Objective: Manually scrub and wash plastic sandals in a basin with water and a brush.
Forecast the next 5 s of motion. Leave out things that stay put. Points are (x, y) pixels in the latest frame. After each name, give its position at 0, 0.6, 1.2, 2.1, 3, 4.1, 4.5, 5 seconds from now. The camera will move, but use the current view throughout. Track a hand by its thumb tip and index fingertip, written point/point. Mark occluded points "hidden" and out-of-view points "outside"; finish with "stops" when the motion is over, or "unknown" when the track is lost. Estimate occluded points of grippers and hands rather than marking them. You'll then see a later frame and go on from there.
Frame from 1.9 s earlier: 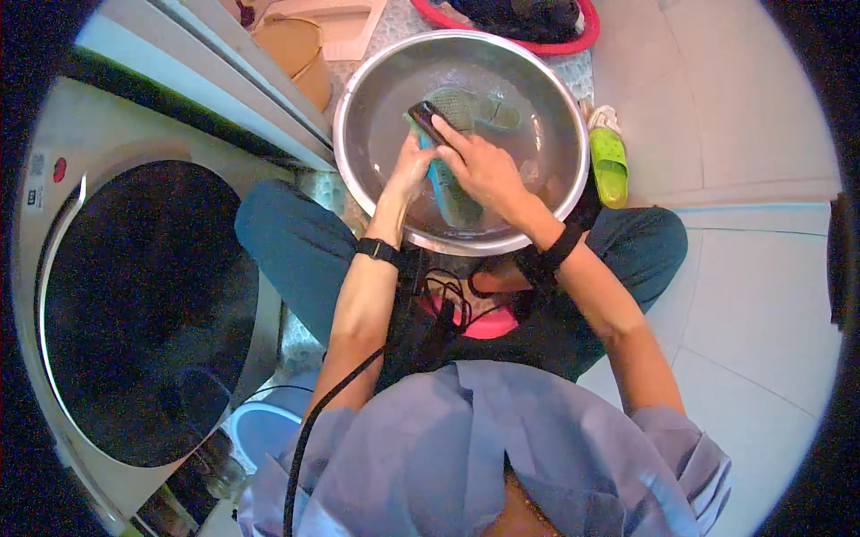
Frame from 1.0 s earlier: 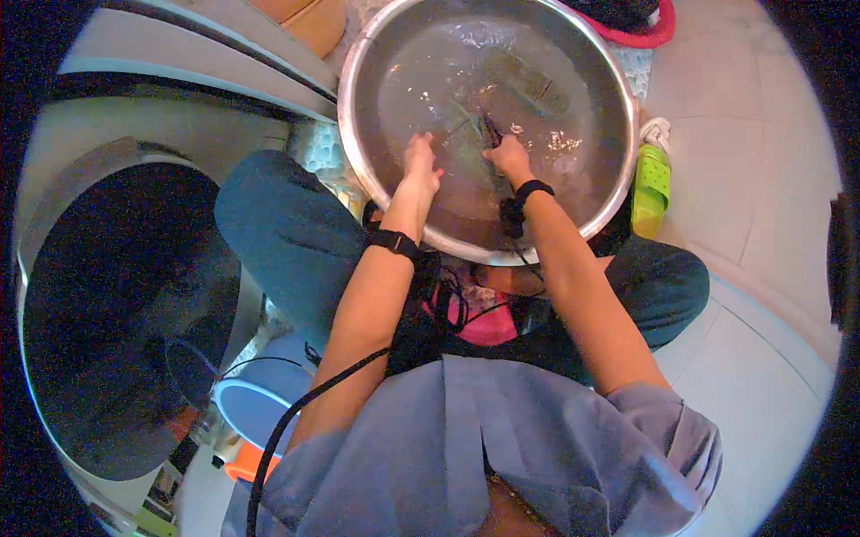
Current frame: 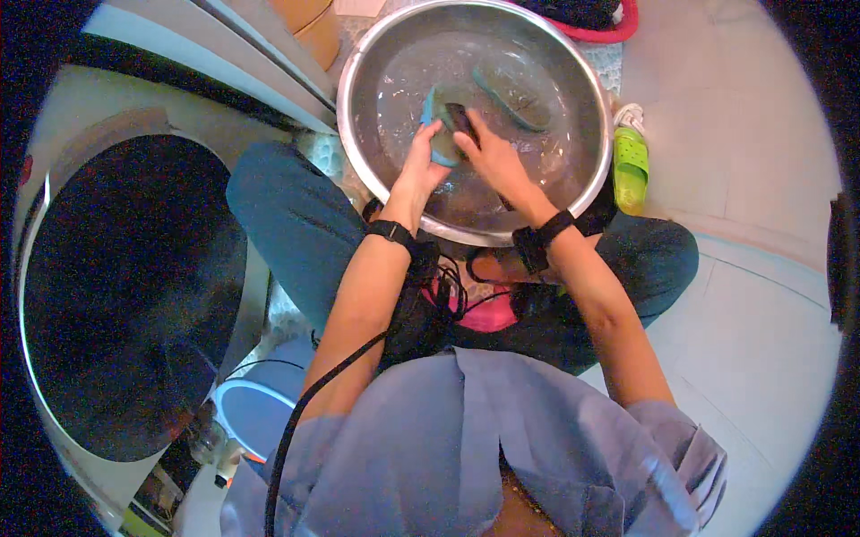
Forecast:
blue plastic sandal: (442, 126) (454, 112) (628, 138) (675, 149) (658, 170) stops
blue plastic sandal: (512, 98) (512, 98) (512, 98) (512, 98) (522, 155) (503, 136) (445, 161) (435, 176)
dark scrub brush with green bristles: (470, 137) (521, 155) (652, 142) (654, 149) (542, 139) (564, 134) (501, 162) (499, 171)
left hand: (440, 119)/(452, 117) (468, 150)/(464, 117) (507, 209)/(514, 185) (479, 210)/(485, 196) (483, 214)/(479, 200) (456, 181)/(437, 175) (395, 155)/(412, 157) (401, 168)/(411, 166)
right hand: (461, 139)/(473, 116) (509, 127)/(508, 141) (623, 122)/(633, 132) (660, 173)/(667, 171) (527, 148)/(547, 151) (546, 132)/(560, 134) (477, 162)/(483, 161) (480, 162)/(491, 147)

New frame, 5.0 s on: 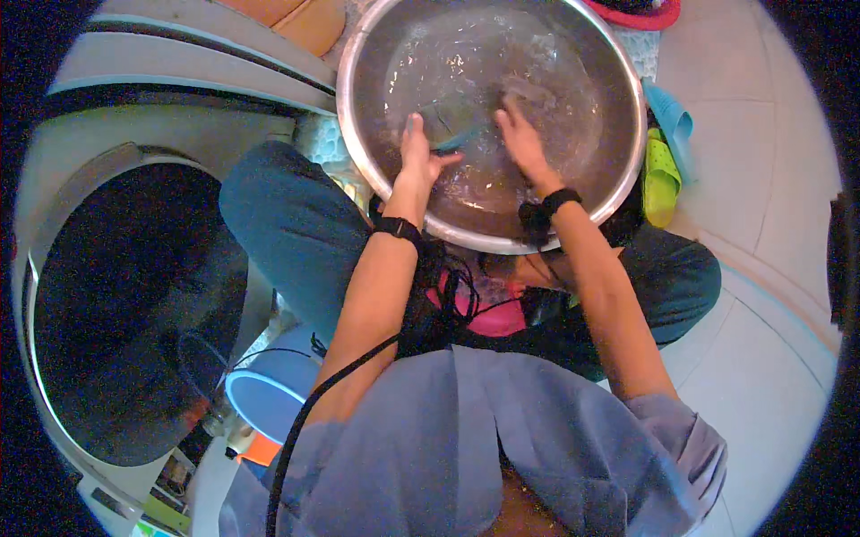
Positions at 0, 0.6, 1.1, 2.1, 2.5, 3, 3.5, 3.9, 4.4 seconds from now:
blue plastic sandal: (451, 126) (446, 121) (436, 119) (452, 101) (441, 115) (453, 113) (458, 96) (475, 102) (475, 103)
dark scrub brush with green bristles: (516, 124) (468, 122) (451, 115) (506, 114) (457, 116) (496, 99) (515, 112) (494, 121) (481, 109)
left hand: (418, 114)/(427, 115) (422, 119)/(436, 111) (423, 126)/(432, 115) (429, 120)/(431, 113) (427, 129)/(427, 125) (429, 133)/(426, 128) (438, 133)/(435, 117) (462, 126)/(458, 112) (462, 126)/(453, 117)
right hand: (497, 113)/(508, 101) (467, 130)/(469, 113) (450, 125)/(448, 107) (502, 105)/(506, 96) (462, 127)/(459, 109) (486, 101)/(489, 86) (502, 97)/(504, 90) (489, 135)/(493, 108) (482, 125)/(484, 97)

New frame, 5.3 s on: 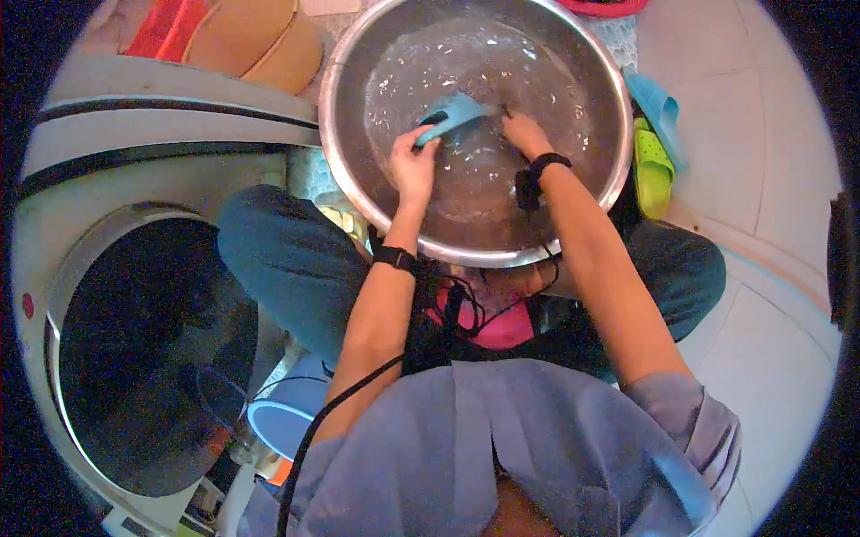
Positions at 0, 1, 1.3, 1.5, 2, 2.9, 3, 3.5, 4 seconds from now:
blue plastic sandal: (453, 114) (448, 102) (447, 96) (456, 94) (469, 125) (466, 100) (487, 83) (469, 81) (472, 92)
dark scrub brush with green bristles: (511, 124) (463, 91) (466, 89) (496, 96) (480, 103) (512, 82) (525, 82) (536, 66) (539, 49)
left hand: (439, 140)/(427, 127) (456, 112)/(447, 101) (456, 112)/(444, 101) (457, 119)/(444, 93) (474, 112)/(462, 101) (479, 103)/(468, 75) (492, 101)/(484, 70) (421, 67)/(404, 47) (469, 94)/(465, 77)
right hand: (501, 115)/(507, 110) (470, 105)/(467, 84) (472, 103)/(470, 83) (487, 91)/(488, 75) (483, 110)/(481, 85) (496, 66)/(505, 50) (511, 53)/(521, 46) (518, 55)/(525, 25) (521, 40)/(533, 13)

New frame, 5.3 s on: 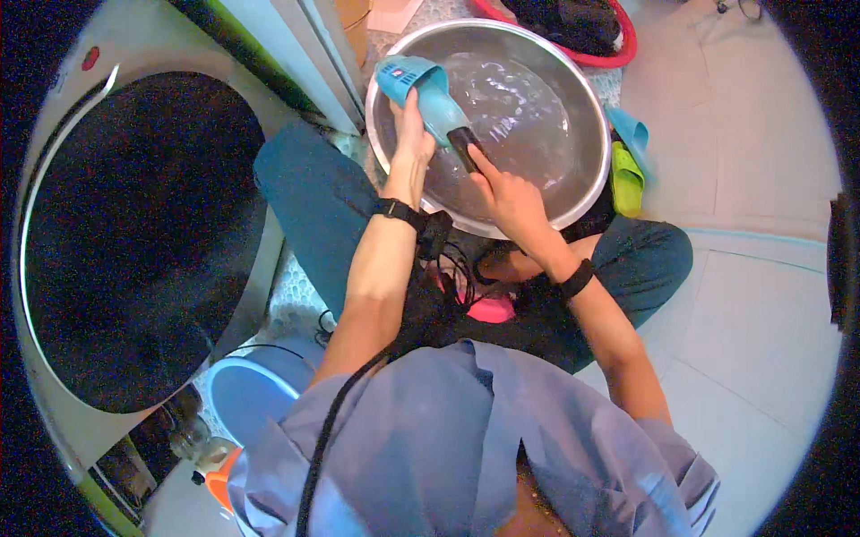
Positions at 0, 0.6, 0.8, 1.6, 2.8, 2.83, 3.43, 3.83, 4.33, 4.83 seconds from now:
blue plastic sandal: (423, 97) (437, 88) (441, 91) (447, 91) (486, 102) (482, 103) (460, 107) (486, 111) (496, 106) (477, 85)
dark scrub brush with green bristles: (474, 158) (455, 117) (476, 141) (456, 134) (491, 105) (487, 101) (485, 103) (536, 121) (538, 95) (479, 116)
left hand: (414, 89)/(412, 79) (426, 85)/(443, 82) (422, 76)/(450, 72) (409, 83)/(462, 87) (467, 94)/(489, 97) (465, 93)/(487, 95) (457, 90)/(476, 95) (456, 88)/(495, 99) (487, 86)/(492, 113) (446, 76)/(470, 71)
right hand: (474, 168)/(472, 142) (452, 128)/(457, 99) (475, 163)/(478, 130) (456, 153)/(457, 124) (486, 108)/(490, 88) (483, 102)/(488, 83) (480, 96)/(486, 83) (512, 113)/(533, 86) (515, 108)/(548, 83) (476, 136)/(479, 104)

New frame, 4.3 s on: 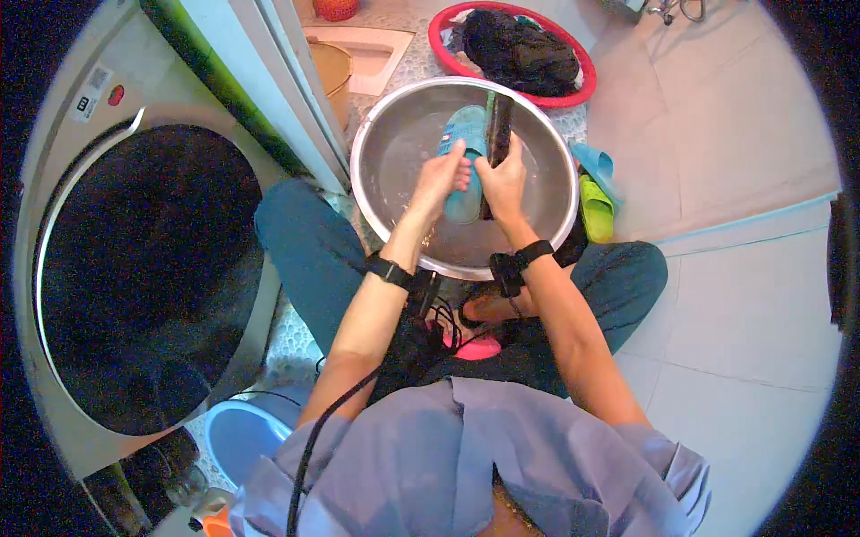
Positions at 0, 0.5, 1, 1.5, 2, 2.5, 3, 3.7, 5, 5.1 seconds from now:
blue plastic sandal: (464, 158) (446, 143) (438, 155) (450, 166) (462, 162) (469, 178) (449, 184) (444, 182) (461, 163) (467, 158)
dark scrub brush with green bristles: (499, 142) (450, 170) (454, 155) (475, 140) (514, 150) (514, 145) (473, 164) (458, 178) (494, 154) (499, 158)
left hand: (453, 141)/(461, 166) (418, 139)/(438, 132) (413, 147)/(433, 138) (429, 148)/(449, 143) (446, 153)/(462, 151) (475, 175)/(465, 167) (454, 172)/(449, 168) (446, 174)/(444, 170) (461, 171)/(451, 152) (464, 170)/(454, 148)
right hand: (480, 158)/(506, 130) (449, 188)/(448, 160) (449, 171)/(454, 146) (468, 148)/(479, 124) (495, 148)/(507, 127) (497, 146)/(504, 128) (468, 174)/(465, 152) (449, 179)/(454, 158) (479, 150)/(482, 135) (490, 145)/(492, 131)

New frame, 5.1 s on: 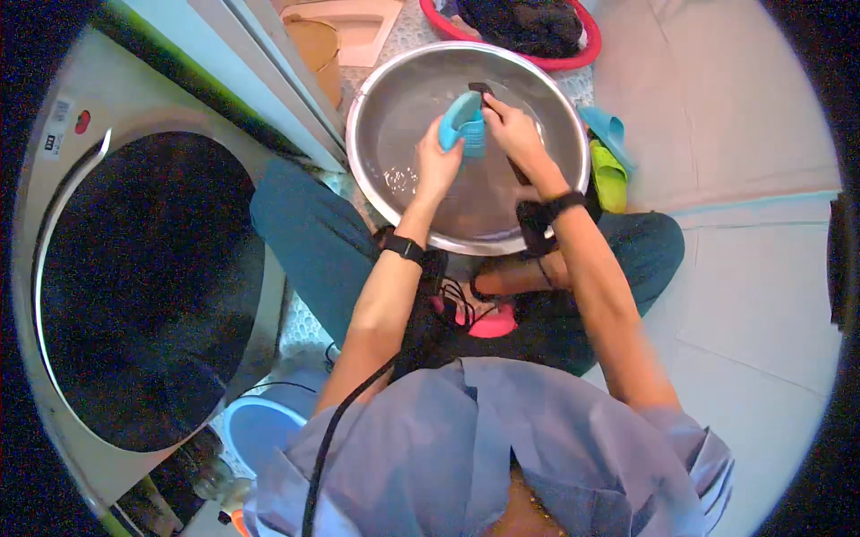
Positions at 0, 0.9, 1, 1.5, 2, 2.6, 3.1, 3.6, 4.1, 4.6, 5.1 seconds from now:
blue plastic sandal: (462, 126) (440, 136) (444, 132) (431, 132) (443, 136) (423, 135) (420, 134) (418, 135) (428, 136) (430, 136) (418, 127)
dark scrub brush with green bristles: (496, 124) (499, 173) (492, 174) (473, 163) (424, 100) (413, 99) (412, 97) (444, 160) (409, 96) (420, 95) (493, 138)
left hand: (461, 139)/(448, 118) (432, 121)/(433, 115) (432, 116)/(433, 111) (372, 103)/(425, 90) (386, 103)/(440, 94) (374, 107)/(423, 99) (374, 108)/(420, 99) (377, 108)/(416, 97) (379, 106)/(429, 101) (385, 103)/(427, 95) (381, 118)/(398, 103)
right hand: (485, 111)/(486, 96) (503, 191)/(506, 163) (490, 186)/(498, 162) (442, 155)/(449, 130) (445, 143)/(452, 148) (431, 142)/(433, 142) (431, 141)/(436, 138) (430, 160)/(427, 140) (432, 143)/(440, 152) (435, 139)/(439, 134) (473, 143)/(480, 145)

